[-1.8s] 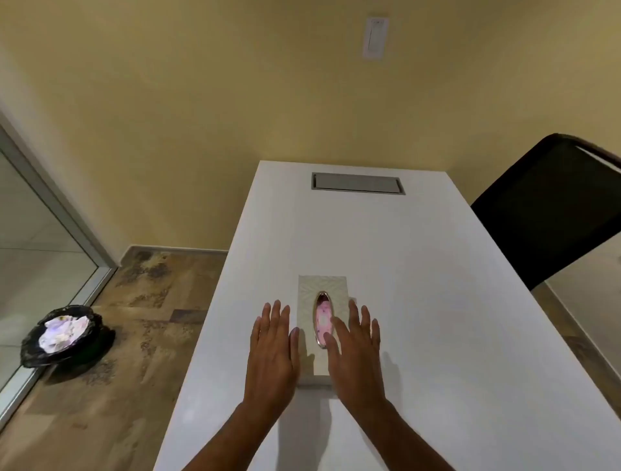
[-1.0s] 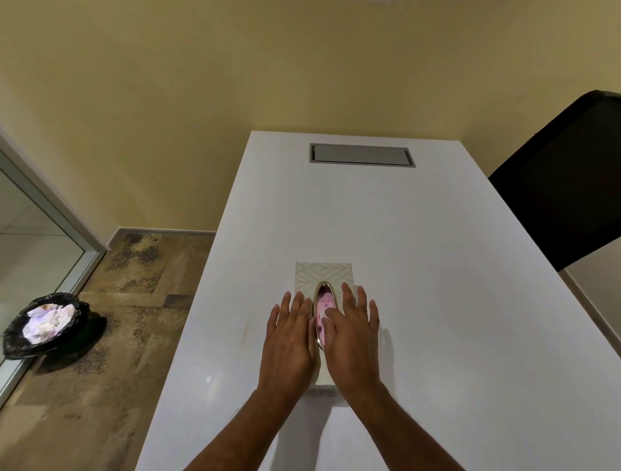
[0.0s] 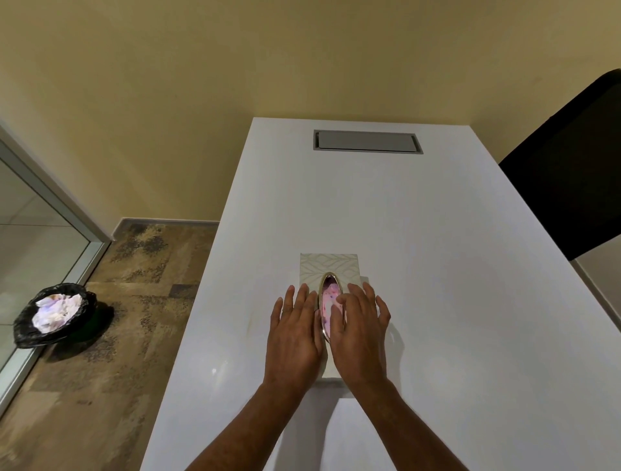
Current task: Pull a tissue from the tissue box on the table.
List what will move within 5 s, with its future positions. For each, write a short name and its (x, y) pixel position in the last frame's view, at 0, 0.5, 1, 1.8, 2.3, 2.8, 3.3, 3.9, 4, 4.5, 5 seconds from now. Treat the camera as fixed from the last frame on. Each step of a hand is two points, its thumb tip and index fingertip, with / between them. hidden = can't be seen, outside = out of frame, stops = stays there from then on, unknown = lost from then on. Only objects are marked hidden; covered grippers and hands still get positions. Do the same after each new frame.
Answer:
white tissue: (331, 304) (331, 304) (336, 303) (333, 299) (334, 306) (341, 301) (341, 295) (342, 289) (339, 290) (253, 294) (25, 358)
left hand: (322, 317)/(314, 289) (323, 319)/(314, 291) (323, 319)/(314, 289) (320, 322)/(315, 292) (320, 319)/(316, 293) (323, 317)/(315, 289) (321, 318)/(315, 291) (319, 319)/(316, 294) (320, 316)/(316, 292) (248, 314)/(256, 286) outside
right hand: (330, 311)/(338, 305) (334, 302)/(340, 306) (345, 296)/(345, 301) (329, 304)/(334, 293) (324, 312)/(339, 291) (336, 310)/(350, 291) (340, 281)/(351, 280) (355, 274)/(356, 272) (353, 280)/(357, 268) (246, 299)/(266, 270) (43, 323)/(41, 315)

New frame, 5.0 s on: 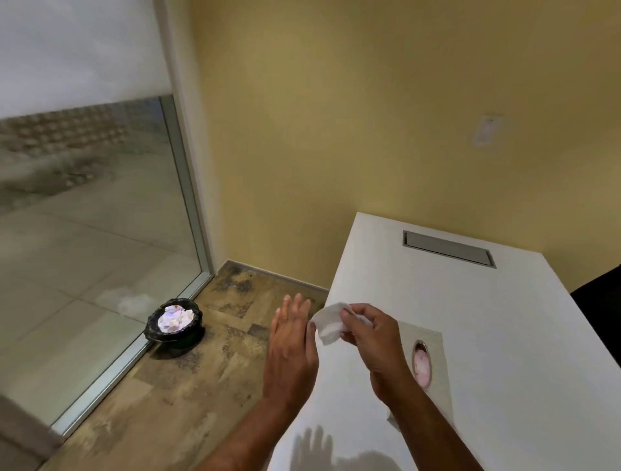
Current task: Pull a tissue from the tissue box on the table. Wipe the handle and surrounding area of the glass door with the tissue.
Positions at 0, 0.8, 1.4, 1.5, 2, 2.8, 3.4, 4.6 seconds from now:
white tissue: (330, 322) outside outside outside outside outside outside outside
left hand: (307, 324)/(306, 297) outside outside outside outside outside outside outside
right hand: (342, 310)/(341, 307) outside outside outside outside outside outside outside

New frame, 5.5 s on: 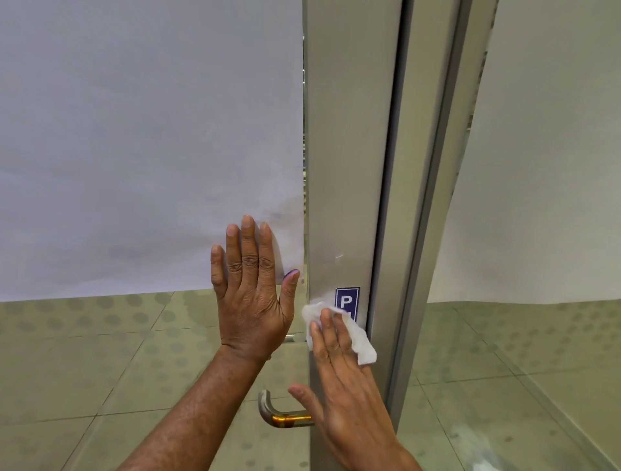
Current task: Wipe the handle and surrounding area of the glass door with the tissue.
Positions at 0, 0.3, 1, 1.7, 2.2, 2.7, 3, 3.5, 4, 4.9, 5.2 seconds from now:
white tissue: (343, 329) (346, 319) (344, 327) (346, 329) (342, 339) (345, 358) (340, 359) (346, 333) (345, 325) (347, 355) (342, 343)
right hand: (288, 382)/(314, 321) (290, 371)/(320, 310) (286, 377)/(324, 313) (285, 376)/(326, 313) (273, 387)/(312, 323) (289, 404)/(326, 342) (279, 405)/(314, 342) (293, 373)/(324, 318) (284, 370)/(317, 311) (291, 403)/(318, 344) (275, 390)/(310, 324)

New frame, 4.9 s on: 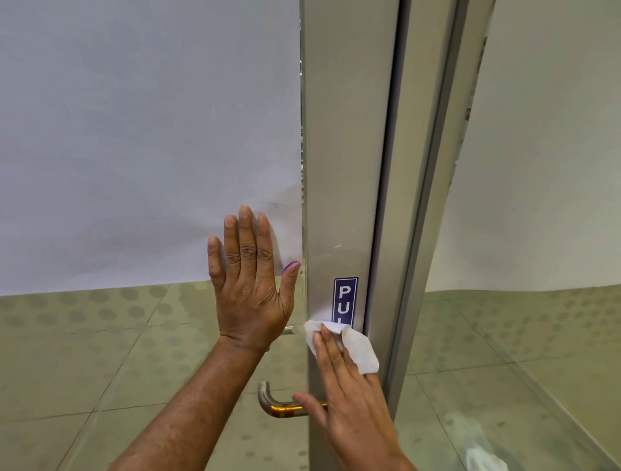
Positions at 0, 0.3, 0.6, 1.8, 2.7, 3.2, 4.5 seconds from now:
white tissue: (346, 345) (341, 332) (341, 309) (343, 312) (344, 293) (341, 319) (328, 350)
right hand: (291, 392)/(317, 334) (275, 380)/(309, 314) (271, 357)/(312, 298) (270, 366)/(309, 303) (291, 337)/(321, 282) (334, 341)/(315, 318) (333, 393)/(319, 356)

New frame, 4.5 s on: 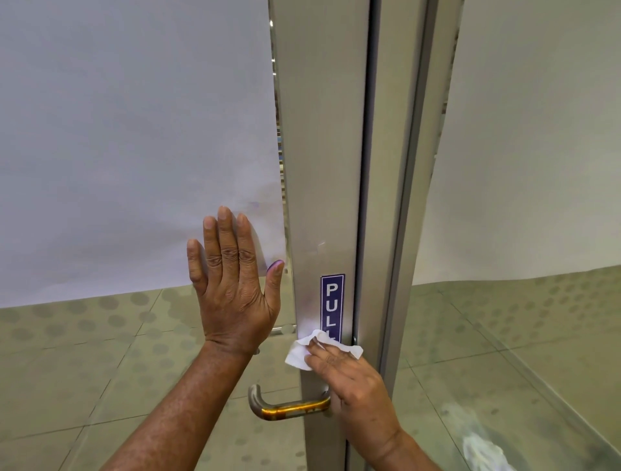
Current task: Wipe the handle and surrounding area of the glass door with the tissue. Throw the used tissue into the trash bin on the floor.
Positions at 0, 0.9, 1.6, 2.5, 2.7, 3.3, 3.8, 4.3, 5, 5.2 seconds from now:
white tissue: (318, 349) (311, 403) (266, 405) (298, 404) (313, 400) (349, 397) (378, 411) outside outside outside
left hand: (273, 256)/(231, 217) (273, 254)/(230, 217) (273, 255)/(231, 217) (275, 255)/(230, 217) (274, 255)/(231, 217) (276, 256)/(233, 217) (324, 319)/(303, 267) outside/(501, 469) outside outside
right hand: (326, 392)/(310, 356) (324, 399)/(314, 399) (267, 418)/(265, 401) (312, 413)/(291, 418) (346, 415)/(308, 407) (368, 402)/(347, 411) (386, 404)/(391, 350) outside/(538, 436) outside outside

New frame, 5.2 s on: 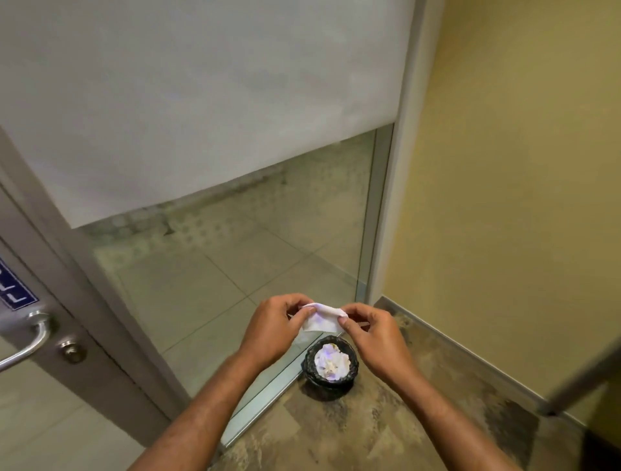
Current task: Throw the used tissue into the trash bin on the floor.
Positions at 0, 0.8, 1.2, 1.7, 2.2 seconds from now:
white tissue: (323, 318) (335, 325) (334, 336) (333, 350) (333, 349)
left hand: (312, 308)/(316, 312) (327, 322)/(331, 321) (327, 334)/(330, 333) (327, 349)/(328, 349) (324, 346)/(329, 346)
right hand: (341, 317)/(335, 318) (346, 326)/(342, 322) (344, 338)/(340, 335) (343, 351)/(340, 348) (344, 348)/(341, 345)

